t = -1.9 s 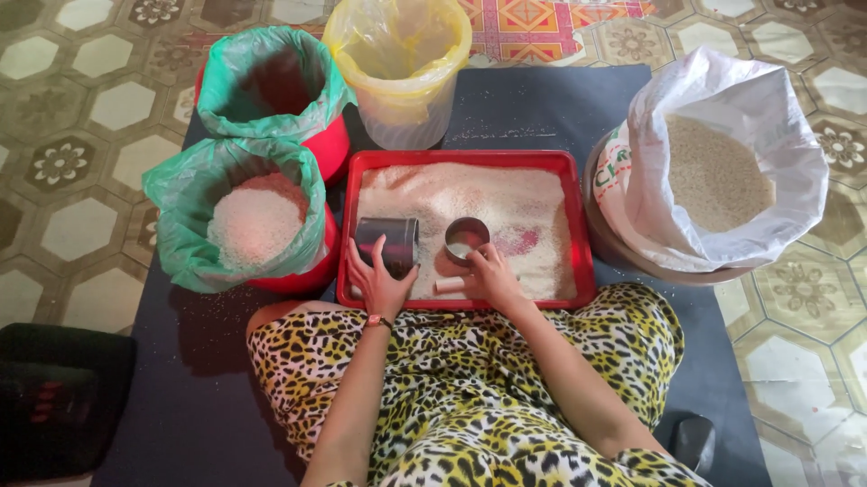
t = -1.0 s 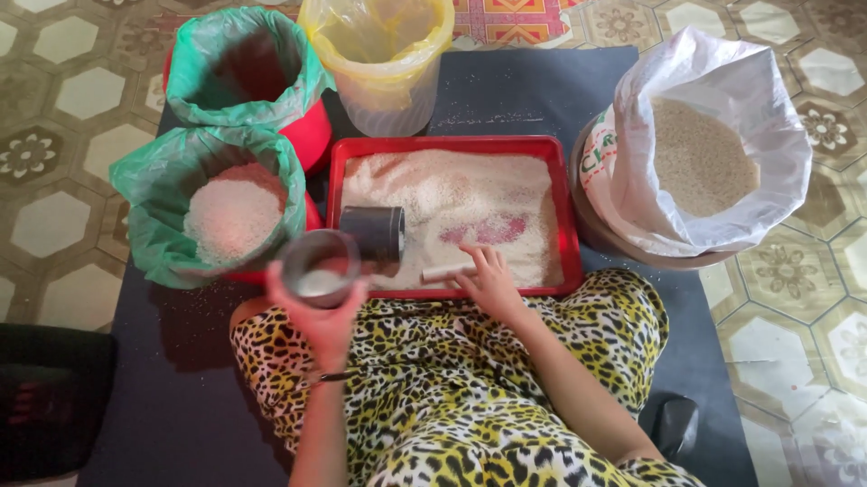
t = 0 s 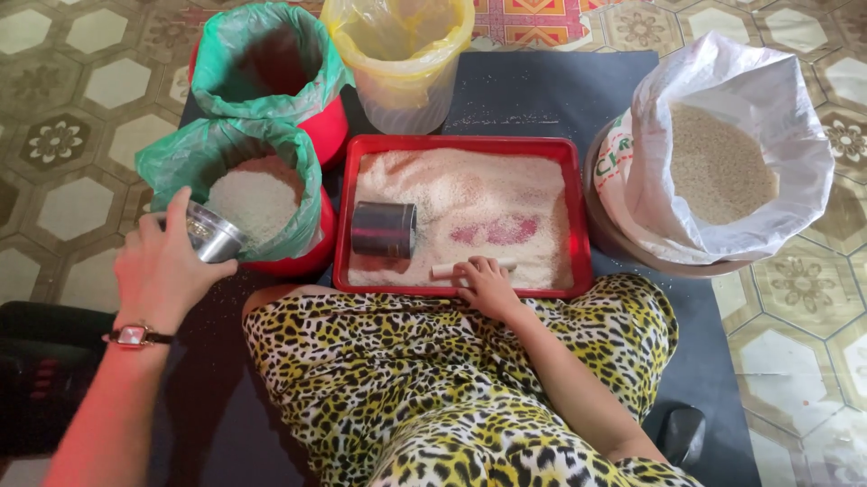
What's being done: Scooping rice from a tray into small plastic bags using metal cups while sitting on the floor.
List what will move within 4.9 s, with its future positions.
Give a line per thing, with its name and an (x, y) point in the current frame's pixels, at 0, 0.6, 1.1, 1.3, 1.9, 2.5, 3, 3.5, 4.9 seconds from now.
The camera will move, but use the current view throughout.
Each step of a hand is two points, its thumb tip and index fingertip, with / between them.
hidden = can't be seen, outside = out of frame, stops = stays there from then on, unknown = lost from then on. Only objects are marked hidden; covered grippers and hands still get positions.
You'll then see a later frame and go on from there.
small shiny metal cup: (206, 234) (130, 164) (146, 170) (114, 206) (454, 246) (537, 222) (470, 227) (490, 215) (456, 226)
large dark metal cup: (383, 229) (383, 229) (383, 229) (383, 229) (383, 229) (383, 225) (418, 217) (427, 217) (410, 182)
pale leveling tube: (471, 269) (471, 271) (472, 270) (471, 271) (466, 270) (466, 270) (466, 270) (466, 270) (449, 268)
left hand: (231, 268)/(184, 190) (139, 206)/(107, 114) (133, 212)/(123, 133) (139, 205)/(133, 178) (452, 275)/(463, 210) (415, 244)/(364, 209) (447, 238)/(408, 200) (435, 227)/(397, 210) (437, 218)/(410, 174)
right hand: (459, 290)/(458, 268) (460, 290)/(458, 270) (461, 289)/(459, 270) (460, 287)/(458, 268) (466, 260)/(467, 226) (525, 234)/(524, 236) (484, 232)/(480, 229) (509, 219)/(498, 223) (448, 281)/(460, 265)

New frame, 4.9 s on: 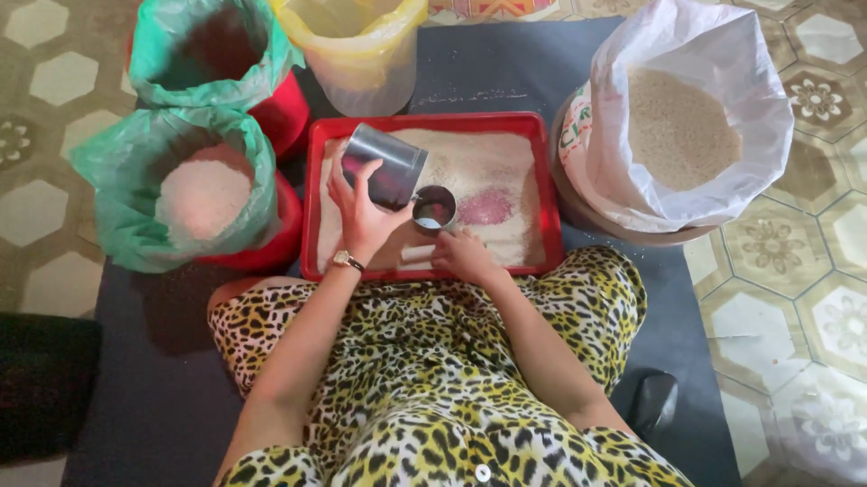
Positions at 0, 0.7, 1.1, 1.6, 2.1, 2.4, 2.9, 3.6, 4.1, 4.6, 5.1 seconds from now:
large dark metal cup: (383, 165) (378, 147) (349, 211) stops
pale leveling tube: (431, 252) (437, 247) (438, 245) (445, 248) (460, 248) (500, 244) (457, 253) (456, 249) (462, 250) (462, 250) (464, 240)
left hand: (414, 201)/(382, 157) (412, 180)/(371, 142) (381, 229)/(343, 204) (428, 262)/(422, 251) (422, 258)/(417, 252) (410, 256)/(406, 252) (408, 261)/(403, 246) (404, 263)/(387, 255) (405, 263)/(385, 253) (415, 256)/(403, 250) (438, 247)/(429, 242)
right hand: (433, 265)/(443, 249) (434, 274)/(440, 262) (444, 259)/(445, 237) (451, 261)/(450, 239) (486, 251)/(483, 238) (524, 247)/(520, 233) (482, 259)/(479, 246) (474, 240)/(482, 222) (496, 234)/(517, 235) (501, 226)/(499, 223) (492, 225)/(490, 229)

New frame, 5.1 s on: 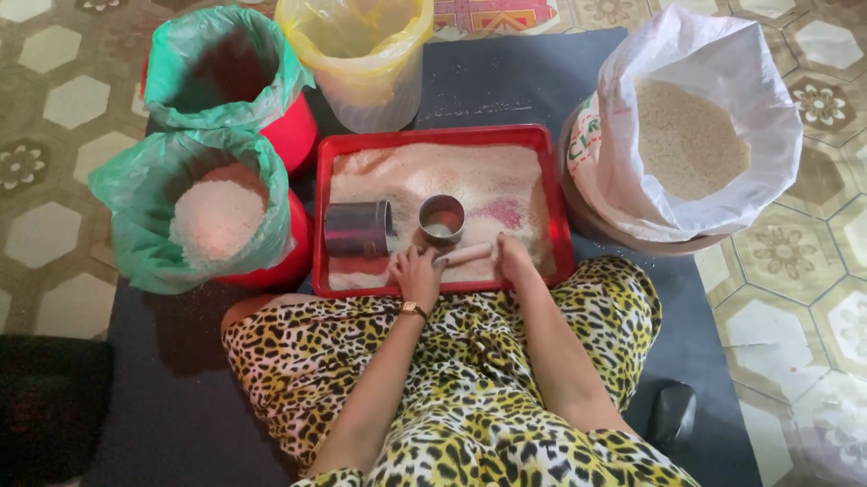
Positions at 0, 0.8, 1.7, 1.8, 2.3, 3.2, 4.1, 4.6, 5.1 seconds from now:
pale leveling tube: (470, 253) (461, 258) stops
right hand: (497, 237)/(495, 240) (504, 227)/(511, 224) (479, 241)/(482, 232) (489, 234)/(496, 226) (504, 239)/(499, 241) (504, 244)/(519, 243) (468, 242)/(484, 232) (467, 264)/(474, 246) (466, 266)/(470, 247)

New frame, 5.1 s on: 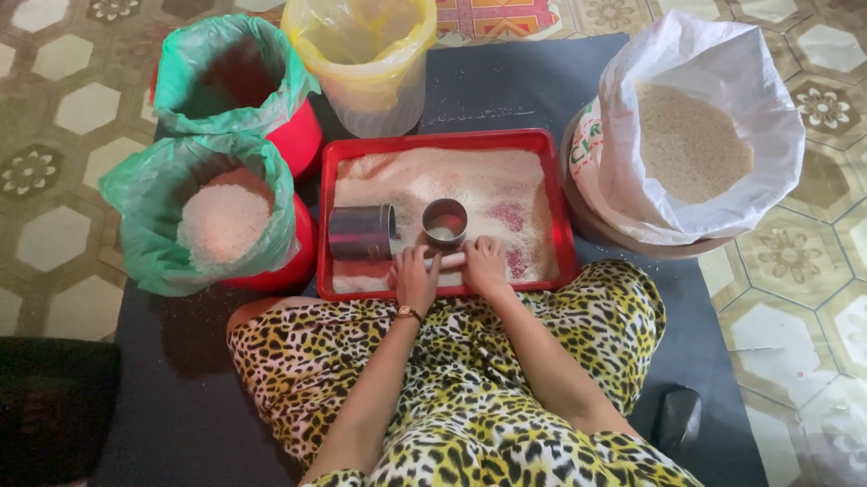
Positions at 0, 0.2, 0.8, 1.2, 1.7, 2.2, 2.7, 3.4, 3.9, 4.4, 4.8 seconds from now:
small shiny metal cup: (444, 222) (444, 222) (444, 222) (444, 222) (444, 222) (444, 222) (444, 222) (444, 222) (444, 222) (459, 219) (422, 241)
pale leveling tube: (454, 260) (461, 257) (487, 235) (486, 226) (485, 216) (481, 200) (468, 209) (444, 202) (442, 247) (452, 259) (452, 259)
left hand: (442, 255)/(428, 249) (439, 253)/(426, 249) (440, 252)/(428, 250) (439, 253)/(425, 247) (440, 254)/(427, 253) (442, 254)/(430, 255) (441, 253)/(431, 256) (441, 255)/(430, 258) (445, 260)/(433, 258) (444, 262)/(437, 268) (442, 264)/(399, 223)
right hand: (466, 268)/(469, 249) (473, 267)/(475, 250) (512, 247)/(518, 233) (502, 245)/(513, 231) (477, 221)/(496, 204) (502, 208)/(517, 198) (476, 224)/(490, 218) (458, 213)/(456, 199) (462, 257)/(456, 240) (463, 236)/(470, 233) (431, 268)/(438, 259)

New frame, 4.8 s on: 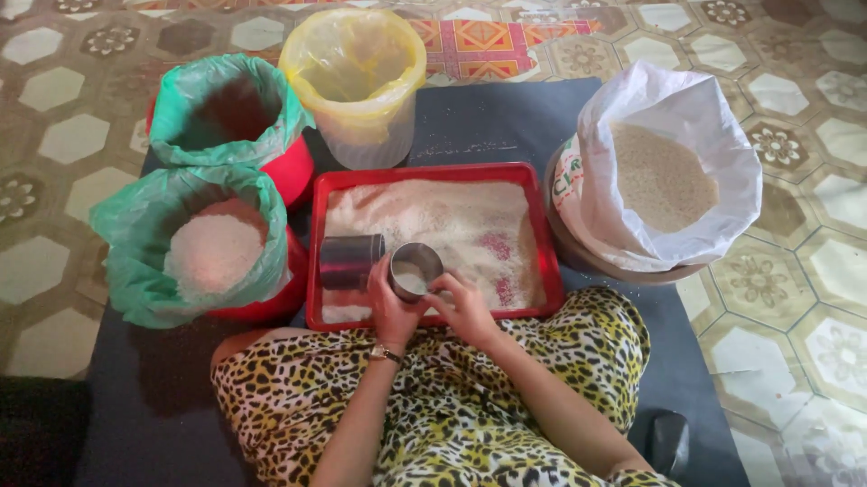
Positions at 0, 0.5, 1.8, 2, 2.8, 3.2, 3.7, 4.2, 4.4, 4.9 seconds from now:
small shiny metal cup: (413, 272) (396, 281) (143, 295) (171, 292) (125, 244) (83, 243) (316, 210) (478, 190) (500, 189) (470, 190)
pale leveling tube: (442, 290) (442, 290) (426, 286) (425, 285) (425, 286) (424, 284) (437, 285) (452, 291) stops
left hand: (433, 295)/(391, 255) (422, 289)/(376, 263) (189, 303)/(95, 276) (195, 318)/(136, 257) (112, 268)/(125, 206) (123, 243)/(109, 212) (281, 212)/(328, 174) (465, 191)/(521, 167) (479, 189)/(540, 172) (473, 198)/(515, 180)
right hand: (422, 298)/(430, 289) (435, 283)/(437, 266) (443, 296)/(445, 279) (442, 298)/(443, 277) (442, 297)/(442, 278) (439, 296)/(442, 278) (450, 291)/(452, 280) (457, 272)/(449, 243) (496, 237)/(494, 213) (510, 249)/(496, 217)

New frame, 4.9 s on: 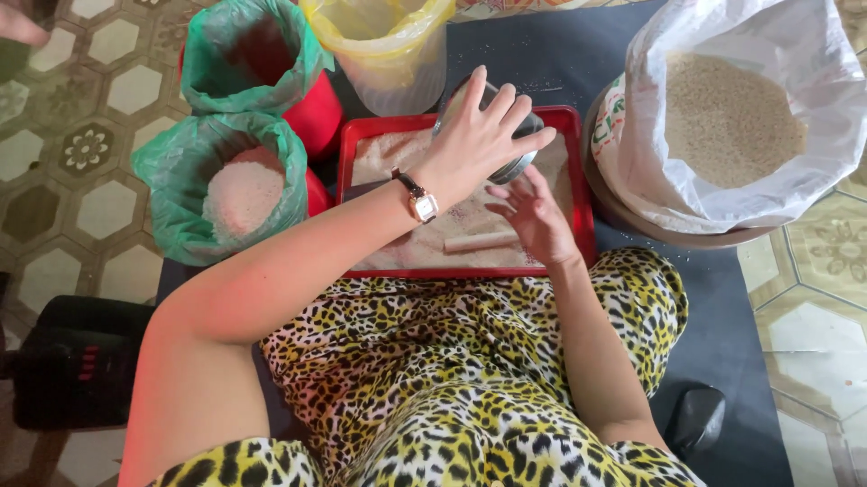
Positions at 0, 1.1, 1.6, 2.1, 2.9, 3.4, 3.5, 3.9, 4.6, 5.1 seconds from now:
small shiny metal cup: (488, 133) (528, 185) (484, 195) (494, 183) (446, 213) stops
large dark metal cup: (366, 195) (382, 207) (424, 190) (426, 205) (400, 211) (396, 170) (396, 158) (406, 155) (372, 219) (370, 224)
pale leveling tube: (482, 242) (482, 242) (482, 242) (482, 242) (482, 242) (461, 249) (464, 249) (470, 251) (444, 191) (450, 218)
left hand: (497, 143)/(546, 121) (408, 209)/(352, 192) (459, 204)/(418, 173) (435, 220)/(399, 187) (390, 219)/(372, 214) (427, 201)/(378, 153) (429, 198)/(387, 144) (431, 200)/(426, 163) (406, 238)/(363, 212) (408, 245)/(363, 216)
right hand: (535, 202)/(523, 164) (517, 200)/(519, 203) (500, 200)/(500, 208) (504, 192)/(503, 191) (457, 256)/(444, 227) (474, 244)/(481, 228) (479, 248)/(488, 236) (480, 245)/(485, 239) (448, 208)/(453, 188) (469, 227)/(457, 209)

